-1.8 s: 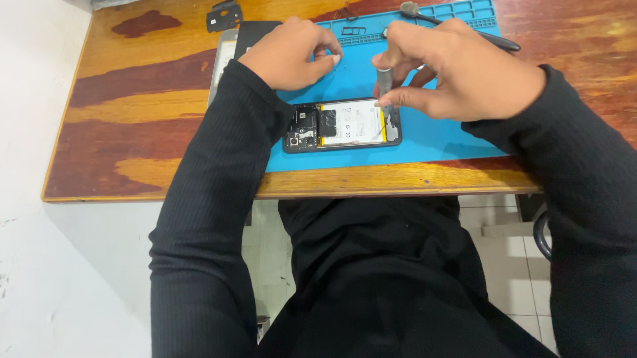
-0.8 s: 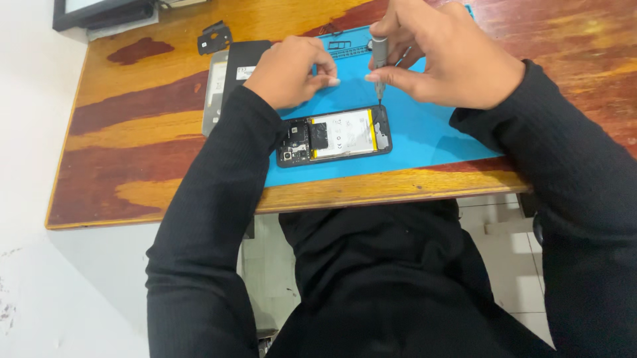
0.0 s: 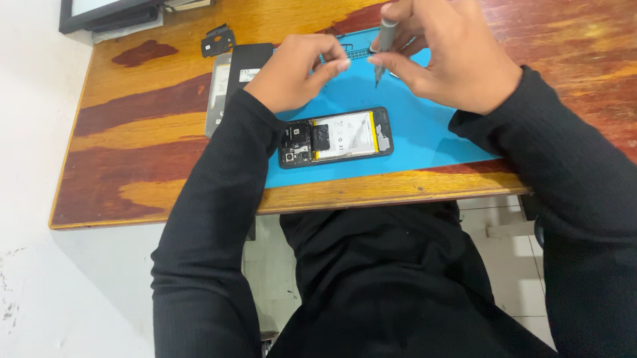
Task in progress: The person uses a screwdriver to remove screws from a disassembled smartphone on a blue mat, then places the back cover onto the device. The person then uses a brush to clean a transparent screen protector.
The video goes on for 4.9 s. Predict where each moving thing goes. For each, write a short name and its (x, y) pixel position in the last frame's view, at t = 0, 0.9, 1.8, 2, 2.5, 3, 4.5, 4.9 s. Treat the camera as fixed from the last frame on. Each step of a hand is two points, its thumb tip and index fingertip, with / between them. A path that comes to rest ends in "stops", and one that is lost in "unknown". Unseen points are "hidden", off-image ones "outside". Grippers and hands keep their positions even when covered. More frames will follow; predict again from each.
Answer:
gray precision screwdriver: (383, 48) (399, 16) (399, 16) (403, 15) (401, 14) (402, 14) (396, 34) (384, 95)
left hand: (346, 65)/(338, 65) (351, 37)/(354, 57) (351, 35)/(354, 57) (351, 34)/(354, 56) (352, 34)/(353, 58) (350, 33)/(351, 56) (357, 51)/(369, 90) (365, 86)/(384, 139)
right hand: (384, 57)/(394, 20) (391, 24)/(416, 2) (393, 26)/(421, 6) (395, 24)/(423, 2) (407, 22)/(413, 5) (406, 23)/(412, 8) (405, 36)/(411, 16) (385, 97)/(387, 52)

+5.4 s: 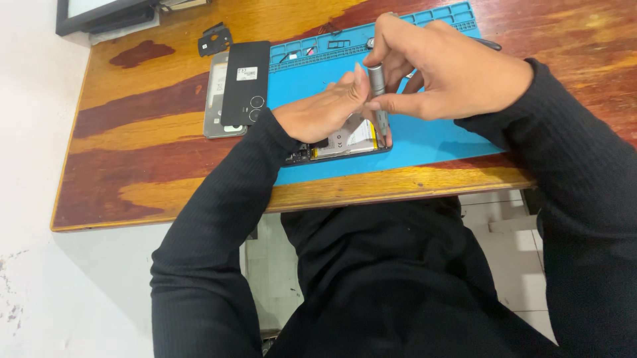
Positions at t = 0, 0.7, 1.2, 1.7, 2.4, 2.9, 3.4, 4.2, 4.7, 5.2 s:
gray precision screwdriver: (378, 99) (377, 108) (378, 106) (376, 105) (380, 105) (380, 24) (382, 16) (387, 10) stops
left hand: (359, 79)/(383, 130) (316, 18)/(336, 46) (322, 82)/(328, 71) (327, 81)/(321, 72) (338, 62)/(332, 58) (331, 26)/(328, 46) (333, 30)/(333, 49) (334, 31)/(336, 51) (335, 31)/(338, 51) (345, 45)/(354, 64)
right hand: (377, 105)/(384, 65) (383, 103)/(385, 84) (381, 105)/(380, 84) (383, 116)/(378, 83) (382, 118)/(382, 84) (378, 35)/(406, 5) (384, 24)/(417, 2) (391, 16)/(405, 7) (390, 18)/(404, 6) (395, 15)/(401, 8)

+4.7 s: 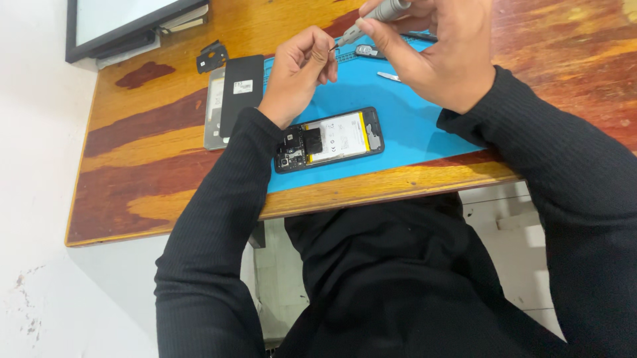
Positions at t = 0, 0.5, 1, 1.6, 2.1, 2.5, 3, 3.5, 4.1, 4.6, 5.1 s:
gray precision screwdriver: (371, 20) (376, 21) (363, 64) (369, 79) (363, 70) (362, 73) (362, 73) (364, 71) (365, 74) (373, 67) (381, 62)
left hand: (327, 41)/(331, 59) (337, 53)/(347, 70) (352, 76)/(360, 106) (364, 92)/(371, 120) (361, 88)/(363, 108) (363, 92)/(361, 108) (360, 94)/(362, 94) (306, 85)/(310, 73) (322, 96)/(318, 87) (332, 88)/(324, 81) (353, 55)/(342, 61)
right hand: (376, 25)/(388, 13) (381, 21)/(387, 14) (362, 60)/(363, 28) (363, 69)/(365, 38) (360, 65)/(364, 39) (359, 69)/(364, 42) (356, 74)/(361, 48) (357, 58)/(361, 45) (364, 69)/(364, 47) (371, 75)/(375, 48) (376, 72)/(374, 32)

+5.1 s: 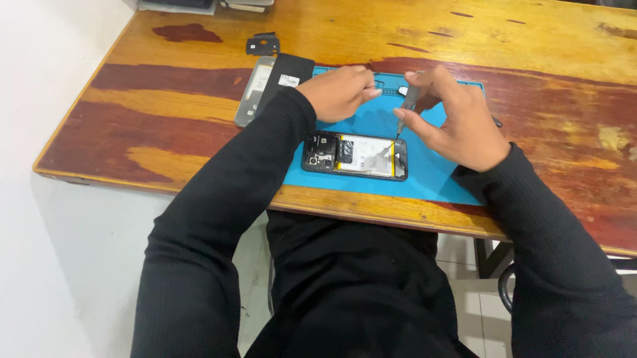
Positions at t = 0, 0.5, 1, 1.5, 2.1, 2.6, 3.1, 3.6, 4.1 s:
gray precision screwdriver: (408, 107) (407, 100) (416, 86) (419, 82) (426, 73) (427, 72) (428, 71) (432, 70) (433, 78)
left hand: (377, 93)/(365, 95) (379, 90)/(369, 89) (382, 64)/(373, 79) (383, 63)/(377, 76) (373, 36)/(368, 59) (376, 39)/(372, 61) (376, 38)/(374, 61) (382, 43)/(374, 66) (381, 79)/(373, 88)
right hand: (401, 114)/(412, 80) (404, 102)/(426, 72) (423, 88)/(459, 81) (427, 85)/(466, 83) (433, 78)/(470, 83) (435, 78)/(474, 82) (436, 78)/(474, 80) (441, 76)/(478, 75) (439, 77)/(479, 72)

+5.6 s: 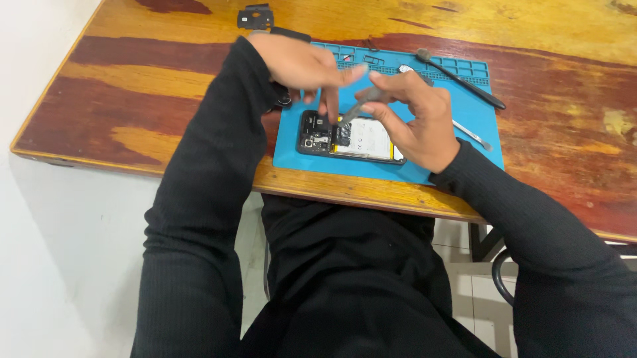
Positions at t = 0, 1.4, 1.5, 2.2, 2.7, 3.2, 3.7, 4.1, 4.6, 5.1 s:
gray precision screwdriver: (360, 105) (342, 102) (359, 93) (460, 86) (456, 95) (464, 103) stops
black phone back cover with sticker: (289, 38) (289, 38) (289, 38) (262, 62) (285, 39) (338, 100) (349, 133) (351, 137) stops
left hand: (359, 74)/(330, 116) outside/(270, 6) outside/(263, 7) (282, 78)/(228, 35) (276, 15)/(275, 6) (341, 82)/(344, 74) (351, 110)/(353, 104) (314, 160)/(339, 115) (309, 166)/(332, 117) (308, 166)/(324, 115)
right hand: (368, 107)/(372, 78) (338, 121)/(331, 76) (351, 112)/(350, 65) (459, 96)/(464, 45) (457, 103)/(457, 68) (415, 98)/(430, 35) (367, 163)/(368, 120) (372, 165)/(368, 122) (371, 176)/(367, 133) (368, 173)/(359, 133)

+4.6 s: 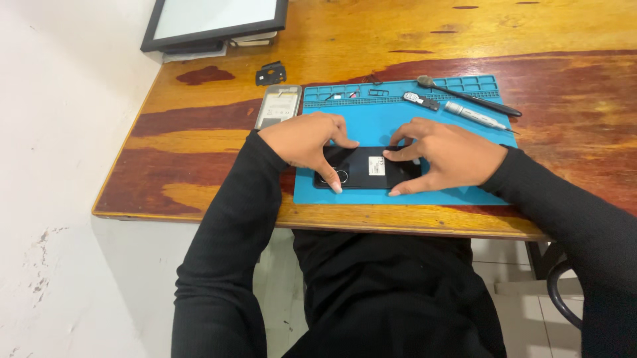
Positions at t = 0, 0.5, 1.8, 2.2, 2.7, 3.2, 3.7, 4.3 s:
opened black smartphone: (367, 173) (367, 173) (399, 92) (384, 112) (384, 113) (379, 114) (382, 113) (384, 110)
black phone back cover with sticker: (368, 166) (367, 167) (403, 88) (388, 109) (387, 110) (382, 112) (386, 111) (388, 107)
left hand: (335, 195)/(352, 146) (335, 195)/(344, 145) (366, 28)/(426, 39) (359, 60)/(405, 58) (376, 111)/(404, 57) (362, 105)/(388, 53) (371, 68)/(396, 51) (332, 52)/(391, 49)
right hand: (397, 199)/(388, 157) (393, 196)/(380, 158) (403, 121)/(425, 65) (384, 143)/(404, 84) (383, 150)/(388, 96) (380, 154)/(384, 111) (383, 171)/(394, 95) (380, 164)/(399, 106)

